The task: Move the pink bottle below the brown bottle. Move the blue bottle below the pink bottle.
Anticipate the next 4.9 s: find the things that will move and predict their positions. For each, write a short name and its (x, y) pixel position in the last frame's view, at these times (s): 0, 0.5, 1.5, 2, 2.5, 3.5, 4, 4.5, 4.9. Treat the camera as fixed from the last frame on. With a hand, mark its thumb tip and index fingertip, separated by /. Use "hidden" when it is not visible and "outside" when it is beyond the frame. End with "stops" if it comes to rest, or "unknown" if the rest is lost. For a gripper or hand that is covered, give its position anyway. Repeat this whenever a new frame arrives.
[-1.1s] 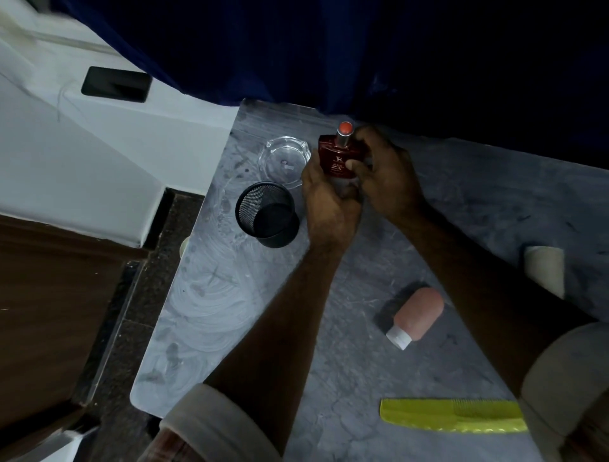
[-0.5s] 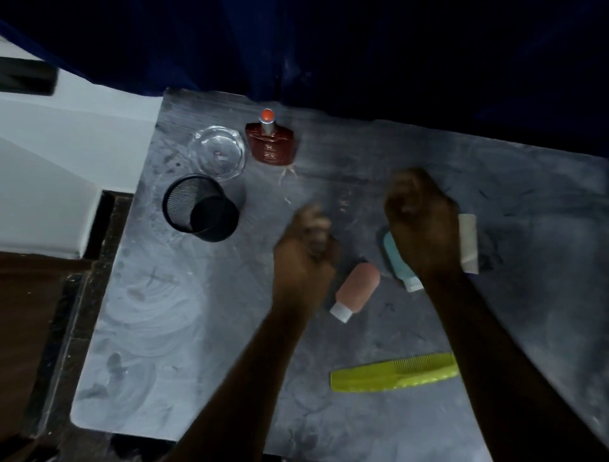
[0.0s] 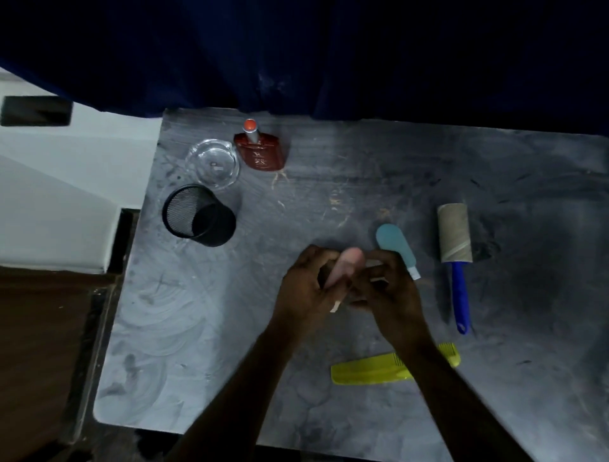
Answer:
pink squeeze bottle: (344, 272) (288, 188) (259, 177) (260, 180) stops
light blue squeeze bottle: (397, 248) (397, 248) (397, 248) (397, 248) (397, 248) (328, 238) (259, 209) (255, 215) (255, 215)
left hand: (354, 271)/(343, 260) (266, 190)/(276, 189) (257, 187)/(240, 168) (258, 184)/(241, 170) (283, 218)/(241, 193) (311, 240)/(309, 222) (256, 232)/(234, 209) (255, 232)/(230, 212) (255, 233)/(228, 212)
right hand: (352, 270)/(363, 258) (294, 196)/(292, 184) (267, 178)/(266, 164) (267, 181)/(265, 167) (306, 186)/(310, 162) (330, 245)/(340, 239) (264, 212)/(264, 198) (260, 220)/(260, 205) (259, 220)/(259, 204)

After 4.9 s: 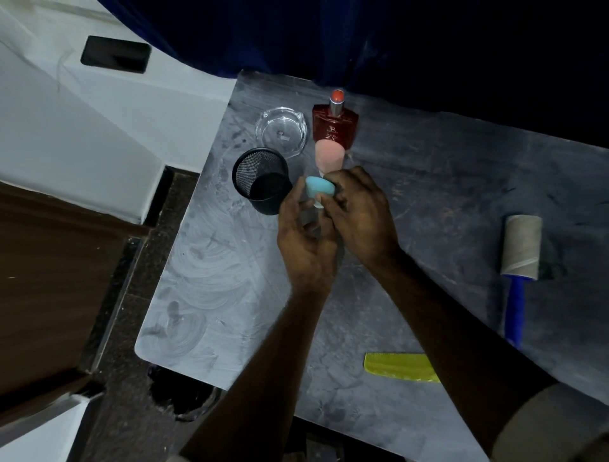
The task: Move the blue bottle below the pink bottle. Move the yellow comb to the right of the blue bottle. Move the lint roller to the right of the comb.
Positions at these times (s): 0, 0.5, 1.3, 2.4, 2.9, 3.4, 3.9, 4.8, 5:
yellow comb: (414, 367) (414, 367) (463, 366) (412, 231) (363, 198) (360, 194) stops
left hand: (321, 207)/(296, 181) (324, 240)/(305, 209) (470, 387)/(456, 357) (413, 222)/(418, 228) (362, 247)/(351, 210) (352, 246)/(347, 214) (353, 250)/(346, 215) (497, 319)/(499, 294) (501, 322)/(503, 301)
right hand: (325, 195)/(327, 180) (395, 228)/(408, 208) (528, 362)/(531, 352) (434, 227)/(431, 229) (373, 182)/(375, 181) (374, 174)/(389, 148) (370, 175)/(387, 147) (536, 314)/(549, 314) (523, 306)/(526, 314)

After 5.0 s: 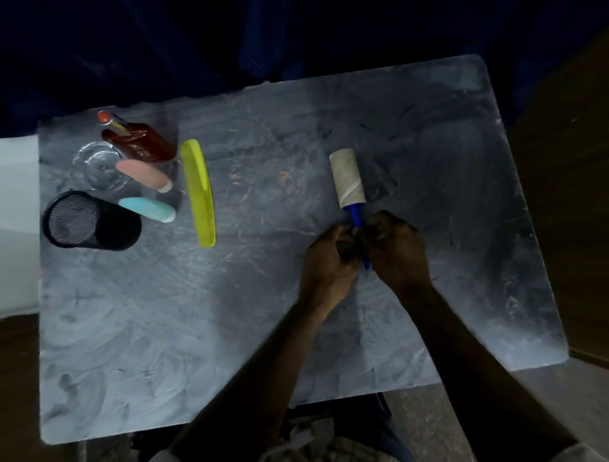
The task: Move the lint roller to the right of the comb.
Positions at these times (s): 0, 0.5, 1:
lint roller with blue handle: (351, 200) (240, 181) (222, 183)
left hand: (356, 249)/(354, 230) (251, 242)/(238, 215) (232, 233)/(219, 207)
right hand: (360, 228)/(369, 233) (245, 214)/(251, 215) (223, 208)/(232, 210)

